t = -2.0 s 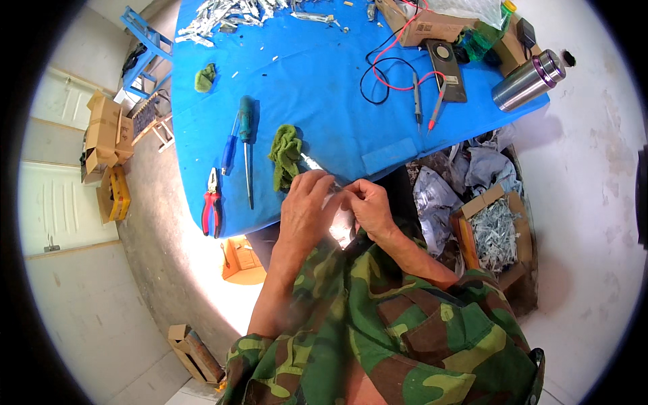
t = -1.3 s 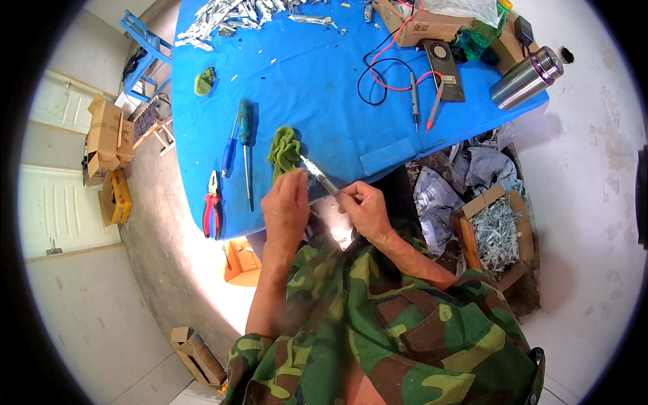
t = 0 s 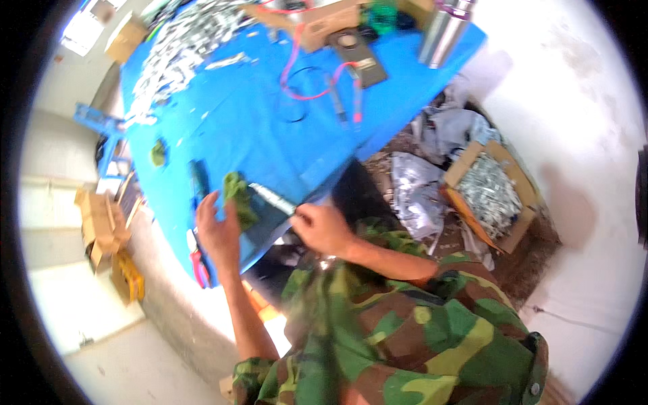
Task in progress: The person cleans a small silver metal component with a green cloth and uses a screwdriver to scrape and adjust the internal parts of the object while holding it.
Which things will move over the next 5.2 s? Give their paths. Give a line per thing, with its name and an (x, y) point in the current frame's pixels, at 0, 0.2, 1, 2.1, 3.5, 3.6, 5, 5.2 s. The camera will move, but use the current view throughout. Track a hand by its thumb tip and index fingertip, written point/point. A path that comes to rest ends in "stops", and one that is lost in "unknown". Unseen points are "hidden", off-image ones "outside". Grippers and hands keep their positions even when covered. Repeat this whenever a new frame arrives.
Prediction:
small silver metal component: (275, 199) (276, 202) (259, 198) (274, 206) (281, 205) (279, 204) (258, 199) (276, 203)
larger green cloth: (239, 195) (239, 194) (279, 199) (260, 192) (266, 193) (265, 192) (274, 197) (263, 202)
left hand: (226, 204)/(214, 195) (240, 198)/(228, 188) (274, 212)/(274, 201) (255, 199)/(254, 192) (260, 202)/(257, 194) (259, 202)/(255, 194) (272, 211)/(268, 202) (256, 209)/(251, 202)
right hand: (291, 220)/(298, 222) (295, 220)/(300, 217) (297, 219)/(301, 216) (293, 218)/(299, 218) (292, 211)/(300, 213) stops

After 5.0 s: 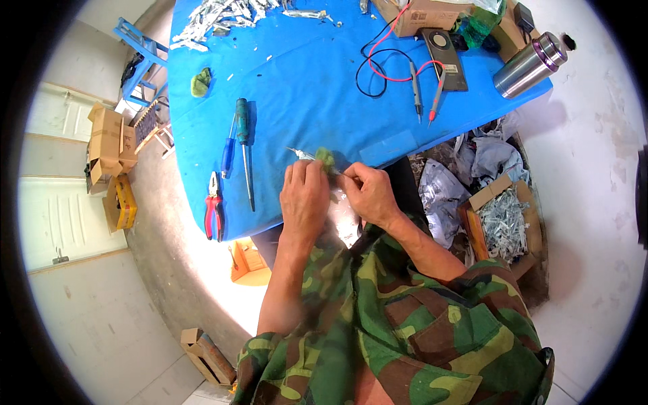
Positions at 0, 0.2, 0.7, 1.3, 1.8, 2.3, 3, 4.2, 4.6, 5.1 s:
small silver metal component: (307, 157) (325, 167) (308, 160) (329, 172) (320, 170) (319, 171) (324, 170) (323, 158) (338, 158) (342, 154)
larger green cloth: (324, 161) (310, 162) (325, 162) (315, 161) (302, 157) (304, 156) (308, 151) (334, 169) (310, 167) (325, 163)
left hand: (319, 174)/(319, 163) (303, 166)/(301, 157) (322, 176)/(321, 166) (311, 176)/(312, 163) (296, 168)/(296, 157) (294, 162)/(295, 155) (300, 164)/(300, 155) (329, 185)/(328, 173) (299, 171)/(297, 162) (316, 172)/(315, 162)
right hand: (340, 177)/(347, 181) (339, 177)/(346, 181) (341, 177)/(346, 180) (340, 186)/(348, 186) (338, 189)/(349, 191) (338, 190)/(348, 191) (345, 187)/(352, 189) (358, 175)/(363, 185) (365, 171)/(367, 182) (369, 175)/(368, 185)

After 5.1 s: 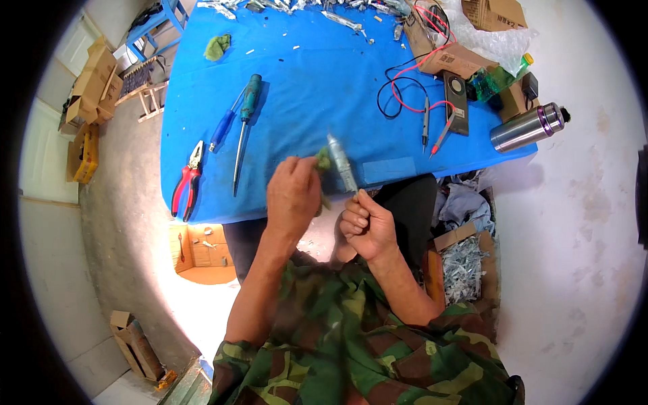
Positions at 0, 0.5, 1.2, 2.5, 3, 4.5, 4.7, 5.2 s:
small silver metal component: (341, 163) (345, 155) (323, 172) (332, 175) (331, 170) (356, 246) (343, 245) (337, 239)
larger green cloth: (323, 167) (348, 186) (338, 201) (189, 135) (183, 140) stops
teal-handled screwdriver: (246, 116) (246, 116) (246, 116) (246, 116) (246, 116) (230, 146) (218, 185) (288, 249)
left hand: (312, 173)/(314, 163) (336, 202)/(344, 191) (331, 219)/(338, 208) (179, 134)/(171, 121) (192, 188)/(183, 179) (229, 132)/(226, 121) (201, 184)/(202, 164) (279, 269)/(269, 244)
right hand: (362, 190)/(359, 200) (364, 189)/(359, 197) (351, 200)/(350, 210) (356, 197)/(354, 207) (357, 192)/(349, 206) (359, 207)/(348, 225) (345, 207)/(332, 220) (330, 214)/(327, 211)

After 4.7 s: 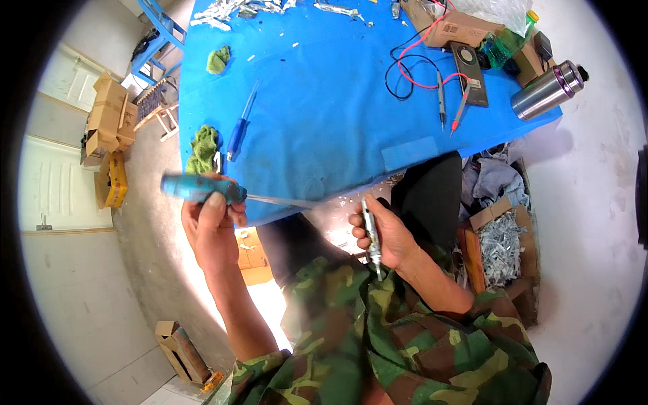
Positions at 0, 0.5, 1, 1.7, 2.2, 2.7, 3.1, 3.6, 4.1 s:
small silver metal component: (372, 236) (363, 231) (341, 222) (299, 226) (315, 211) (347, 184) (344, 182) (352, 187) (352, 183)
teal-handled screwdriver: (235, 193) (314, 246) (291, 247) (261, 203) (264, 212) (293, 269) (293, 266) (290, 264) (290, 262)
left hand: (218, 196)/(218, 176) (306, 267)/(296, 243) (304, 263)/(294, 247) (279, 220)/(272, 212) (282, 227)/(269, 217) (298, 282)/(286, 265) (297, 280)/(282, 263) (290, 278)/(281, 260) (292, 275)/(283, 260)
right hand: (370, 197)/(358, 211) (354, 207)/(350, 204) (333, 234)/(314, 199) (300, 248)/(278, 213) (316, 223)/(313, 207) (350, 195)/(351, 206) (351, 191)/(349, 208) (351, 196)/(352, 206) (350, 195)/(354, 206)

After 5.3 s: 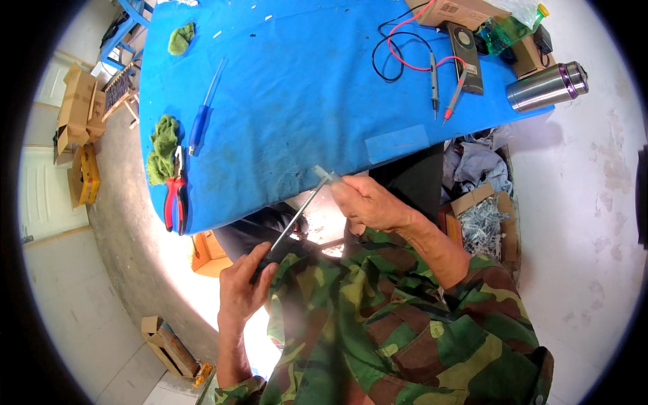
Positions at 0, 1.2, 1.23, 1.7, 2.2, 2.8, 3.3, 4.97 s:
teal-handled screwdriver: (269, 254) (266, 257) (267, 257) (268, 257) (266, 251) (267, 261) (264, 263) (266, 272)
left hand: (275, 266)/(266, 245) (267, 269)/(260, 247) (267, 269)/(260, 248) (268, 270)/(262, 248) (264, 264)/(260, 243) (274, 275)/(265, 250) (265, 280)/(260, 253) (271, 284)/(260, 259)
right hand: (330, 187)/(345, 209) (329, 186)/(344, 208) (329, 186)/(344, 208) (329, 187)/(343, 207) (329, 189)/(342, 211) (326, 191)/(332, 200) (323, 193)/(331, 207) (320, 194)/(332, 197)

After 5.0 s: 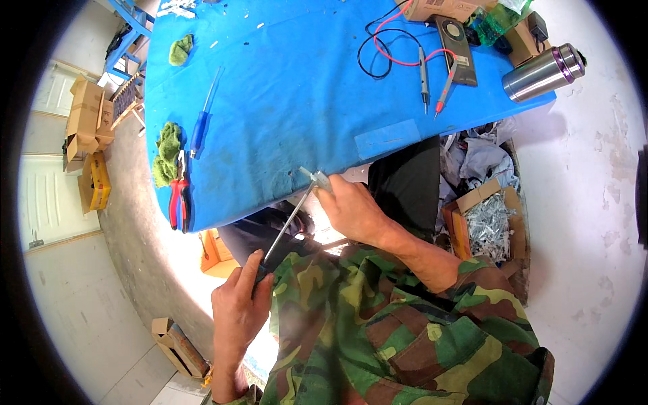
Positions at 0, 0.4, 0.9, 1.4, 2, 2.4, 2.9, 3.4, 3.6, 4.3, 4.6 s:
left hand: (268, 278)/(257, 253) (276, 279)/(268, 259) (267, 276)/(259, 251) (272, 279)/(261, 253) (280, 282)/(267, 261) (280, 280)/(273, 262) (270, 274)/(261, 256) (267, 270)/(260, 253) (263, 269)/(255, 253) (265, 270)/(261, 255) (261, 266)/(253, 250)

